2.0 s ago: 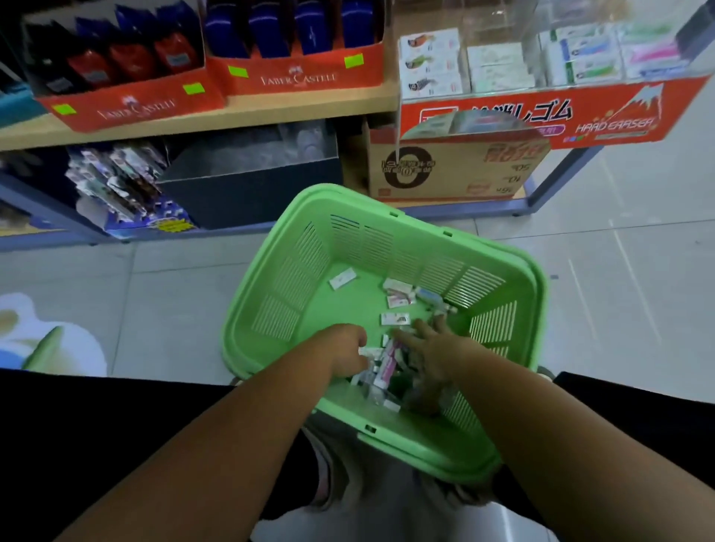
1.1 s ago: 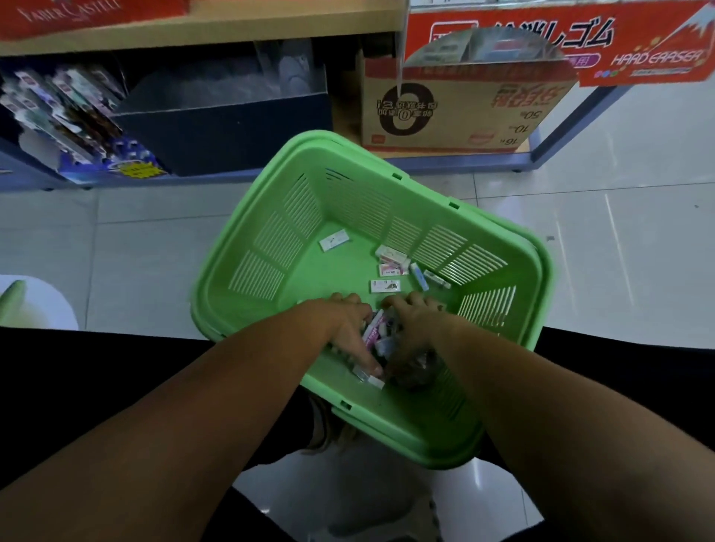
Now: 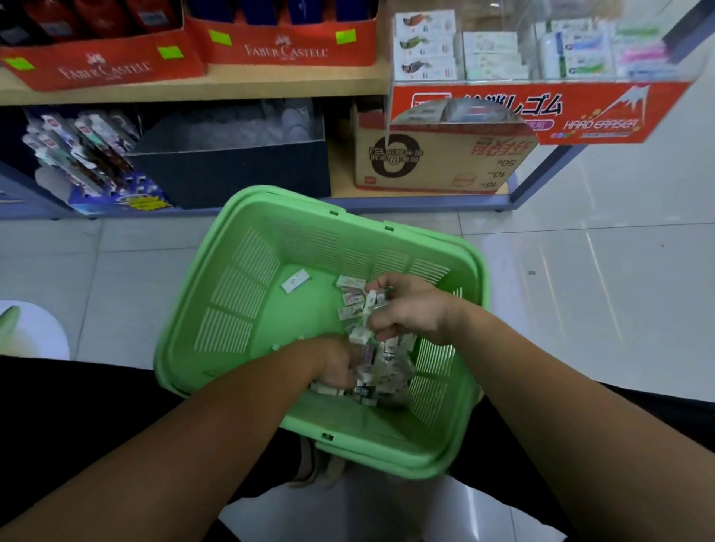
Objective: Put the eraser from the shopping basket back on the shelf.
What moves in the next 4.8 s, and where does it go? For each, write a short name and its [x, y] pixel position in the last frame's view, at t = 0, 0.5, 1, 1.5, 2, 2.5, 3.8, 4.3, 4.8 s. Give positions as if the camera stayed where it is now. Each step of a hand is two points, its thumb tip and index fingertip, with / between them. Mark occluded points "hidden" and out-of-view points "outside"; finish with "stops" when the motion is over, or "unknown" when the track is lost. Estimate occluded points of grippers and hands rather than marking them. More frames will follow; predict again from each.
white eraser with pink label: hidden hidden [383, 263] [437, 124] outside outside outside [577, 21] [577, 21]
translucent lilac eraser: hidden hidden [329, 224] [337, 88] [372, 8] outside outside outside outside
white eraser with pale green print: hidden hidden [321, 273] [340, 171] [380, 95] [398, 40] hidden hidden [544, 10]
translucent eraser with green label: hidden hidden [451, 271] [567, 140] [521, 59] [566, 34] outside [699, 18] [670, 26]
white eraser with orange sushi picture: [372, 303] [384, 307] [459, 278] [582, 151] [581, 98] [579, 47] hidden hidden hidden
left hand: [361, 381]/[352, 367] [339, 374]/[346, 346] [382, 251]/[369, 240] [412, 103]/[406, 122] [453, 34]/[426, 35] outside outside [578, 7]/outside outside
right hand: [373, 332]/[366, 298] [379, 306]/[369, 283] [385, 231]/[399, 230] [469, 107]/[457, 121] outside [492, 1]/[513, 17] outside outside [636, 18]/[619, 25]

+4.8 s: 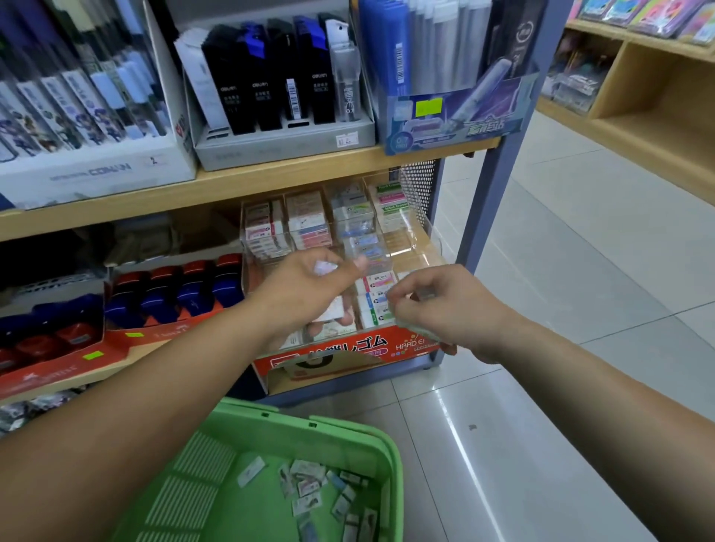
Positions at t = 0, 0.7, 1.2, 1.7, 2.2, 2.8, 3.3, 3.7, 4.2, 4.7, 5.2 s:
translucent lilac eraser: [325, 268] [314, 323] [353, 268] [367, 235] hidden hidden hidden hidden hidden hidden hidden
white eraser with pale green print: [330, 310] [302, 283] [311, 263] [334, 256] [355, 249] [351, 271] [327, 293] [329, 310] stops
small white eraser: hidden hidden hidden hidden hidden [310, 269] [312, 271] [315, 272] [318, 274] [328, 282] [331, 289]
translucent eraser with green label: [410, 303] [369, 333] [393, 296] [418, 275] [387, 284] [389, 292] [382, 290] [386, 295] [361, 307] [363, 307] [364, 297]
white eraser with orange sushi picture: hidden hidden hidden [419, 287] hidden hidden [385, 299] [391, 305] [365, 316] [366, 316] [374, 311]
left hand: [364, 253]/[355, 274] [335, 282]/[332, 285] [348, 271]/[345, 263] [354, 230]/[357, 234] [362, 258]/[352, 214] [308, 253]/[325, 238] [318, 291]/[314, 286] [321, 301]/[322, 299] [308, 275]/[326, 237] [317, 281]/[337, 242] [313, 289]/[313, 283]
right hand: [391, 299]/[388, 299] [325, 307]/[337, 301] [365, 254]/[371, 262] [415, 232]/[408, 248] [374, 240]/[373, 252] [366, 250]/[363, 258] [361, 246]/[362, 260] [366, 262]/[366, 272] [325, 272]/[333, 286] [330, 266]/[333, 290] [363, 290]/[345, 273]

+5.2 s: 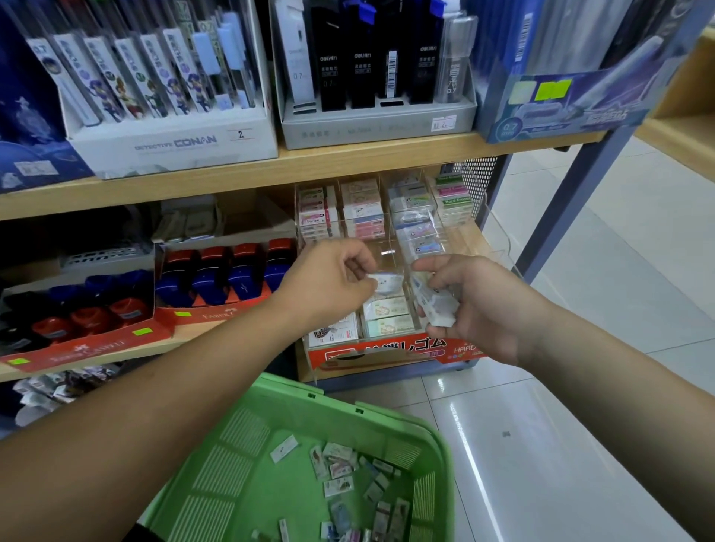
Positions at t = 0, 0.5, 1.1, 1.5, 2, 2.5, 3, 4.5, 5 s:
translucent eraser with green label: [430, 296] [420, 276] [426, 233] [429, 248] hidden hidden hidden [430, 254] [430, 254]
white eraser with orange sushi picture: [440, 312] [426, 307] [467, 267] [474, 266] [443, 253] [325, 257] [332, 261] hidden hidden
translucent pink eraser: hidden [458, 273] [510, 249] [526, 253] [471, 270] [411, 270] [379, 258] [419, 216] [419, 228]
left hand: [372, 283]/[374, 276] [399, 270]/[409, 260] [411, 246]/[419, 226] [413, 244]/[429, 240] [446, 279]/[451, 250] [327, 259]/[323, 241] [329, 255]/[326, 250] [402, 214]/[414, 206] [407, 227]/[411, 217]
right hand: [430, 289]/[410, 268] [416, 293]/[422, 259] [469, 253]/[481, 231] [476, 254]/[496, 234] [463, 256]/[456, 229] [403, 285]/[404, 253] [372, 262]/[379, 241] [469, 240]/[462, 231] [461, 243]/[453, 234]

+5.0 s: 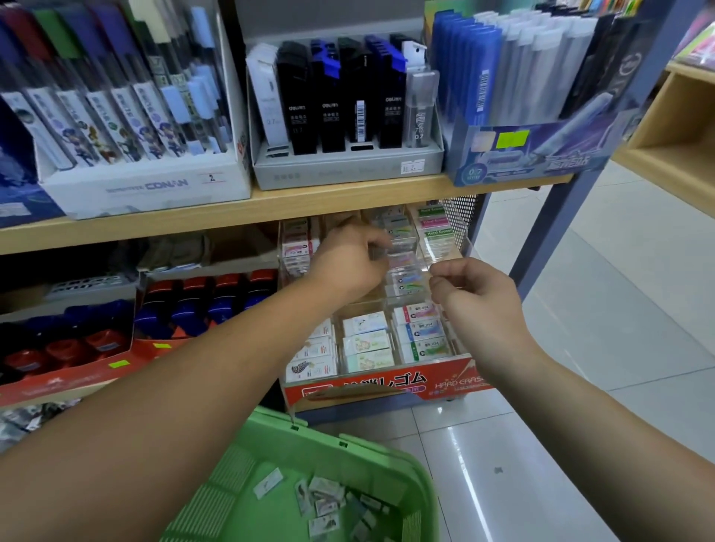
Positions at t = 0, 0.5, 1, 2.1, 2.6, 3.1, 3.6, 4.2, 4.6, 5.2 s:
pink wrapped eraser: hidden hidden hidden hidden hidden outside outside [292, 536] [291, 454] [299, 386]
white eraser with small picture: hidden hidden hidden hidden hidden hidden hidden outside [295, 532] [264, 383]
white eraser with dark sushi picture: hidden hidden hidden hidden hidden hidden hidden outside [346, 503] [318, 433]
handful of white wrapped erasers: hidden hidden hidden hidden hidden hidden hidden outside [384, 538] [338, 478]
left hand: [388, 259]/[392, 249] [325, 435]/[322, 434] outside outside outside outside outside outside [313, 461]/[329, 453] [283, 358]/[301, 373]
right hand: [439, 277]/[431, 268] [325, 496]/[343, 505] outside outside outside outside outside outside/[334, 535] [286, 491]/[315, 473] [279, 430]/[291, 425]

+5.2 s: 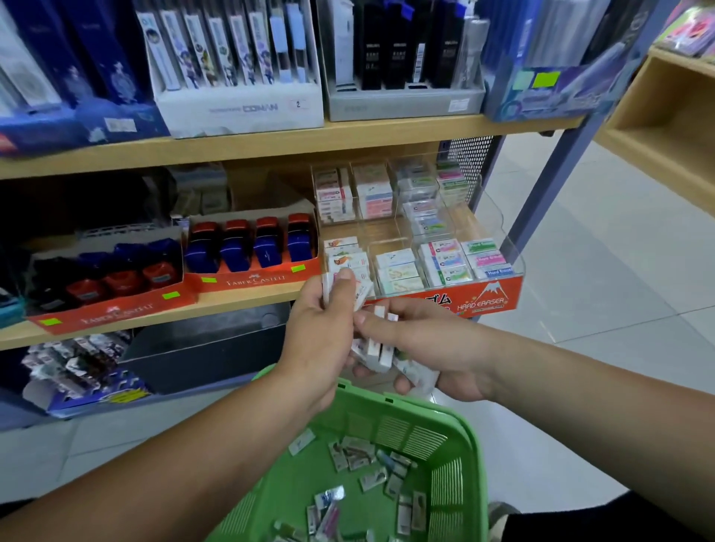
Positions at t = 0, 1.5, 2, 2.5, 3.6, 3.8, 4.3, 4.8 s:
pink wrapped eraser: [360, 292] [396, 256] [464, 252] [516, 263] hidden hidden hidden hidden
white eraser with small picture: [331, 289] hidden hidden hidden [488, 242] [483, 243] [397, 224] [351, 225]
translucent blue eraser: hidden [367, 317] [411, 305] hidden [500, 250] [506, 247] [461, 241] [407, 229]
white eraser with dark sushi picture: [378, 327] [417, 253] [494, 243] [601, 241] [543, 239] [546, 239] [498, 228] [441, 216]
handful of white wrapped erasers: [397, 360] [417, 299] [481, 288] [569, 275] [524, 276] [525, 277] [477, 266] [422, 252]
left hand: [348, 267]/[359, 283] [390, 261]/[406, 265] [443, 264]/[448, 254] [497, 260]/[498, 260] [494, 249]/[505, 232] [486, 243]/[491, 227] [402, 221]/[391, 216] [348, 225]/[352, 221]
right hand: [350, 321]/[350, 327] [392, 271]/[397, 262] [468, 259]/[469, 247] [572, 244]/[582, 242] [517, 246]/[522, 243] [519, 246]/[525, 243] [470, 237]/[486, 223] [415, 229]/[430, 213]

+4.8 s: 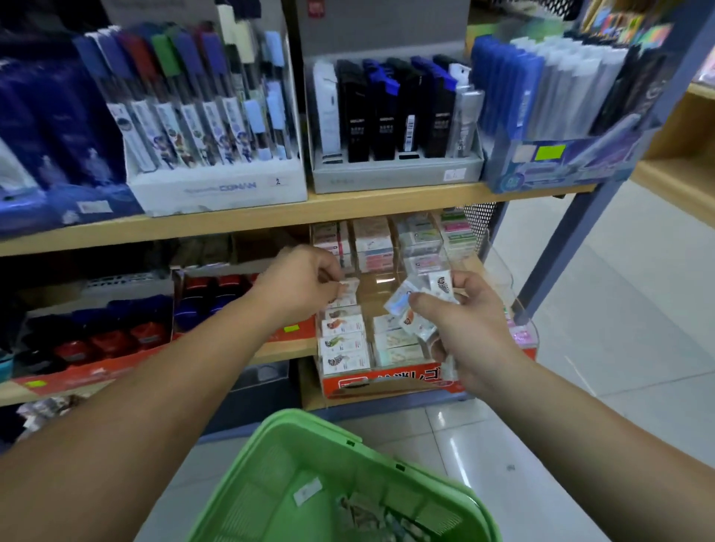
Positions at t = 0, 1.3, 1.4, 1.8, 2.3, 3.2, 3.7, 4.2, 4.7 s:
translucent blue eraser: [403, 296] [381, 302] [373, 304] [353, 294] [399, 275] [437, 274] [434, 273] hidden hidden
white eraser with dark sushi picture: [440, 284] [416, 290] [410, 290] [399, 289] [492, 280] [481, 281] [481, 282] [390, 283] [342, 296]
handful of white wrapped erasers: [420, 323] [399, 330] [394, 330] [386, 332] [468, 314] [459, 316] [459, 316] [388, 333] [388, 320]
left hand: [343, 286]/[347, 283] [335, 271]/[346, 268] [336, 261]/[345, 259] [348, 291]/[363, 269] [395, 273]/[387, 266] [422, 270]/[429, 270] [418, 280]/[427, 265] [378, 269]/[380, 261] [337, 288]/[341, 284]
right hand: [412, 297]/[429, 279] [388, 303]/[404, 288] [383, 305]/[398, 289] [371, 306]/[387, 288] [460, 283]/[482, 274] [453, 285]/[469, 272] [450, 290]/[463, 275] [376, 311]/[388, 282] [381, 299]/[384, 285]

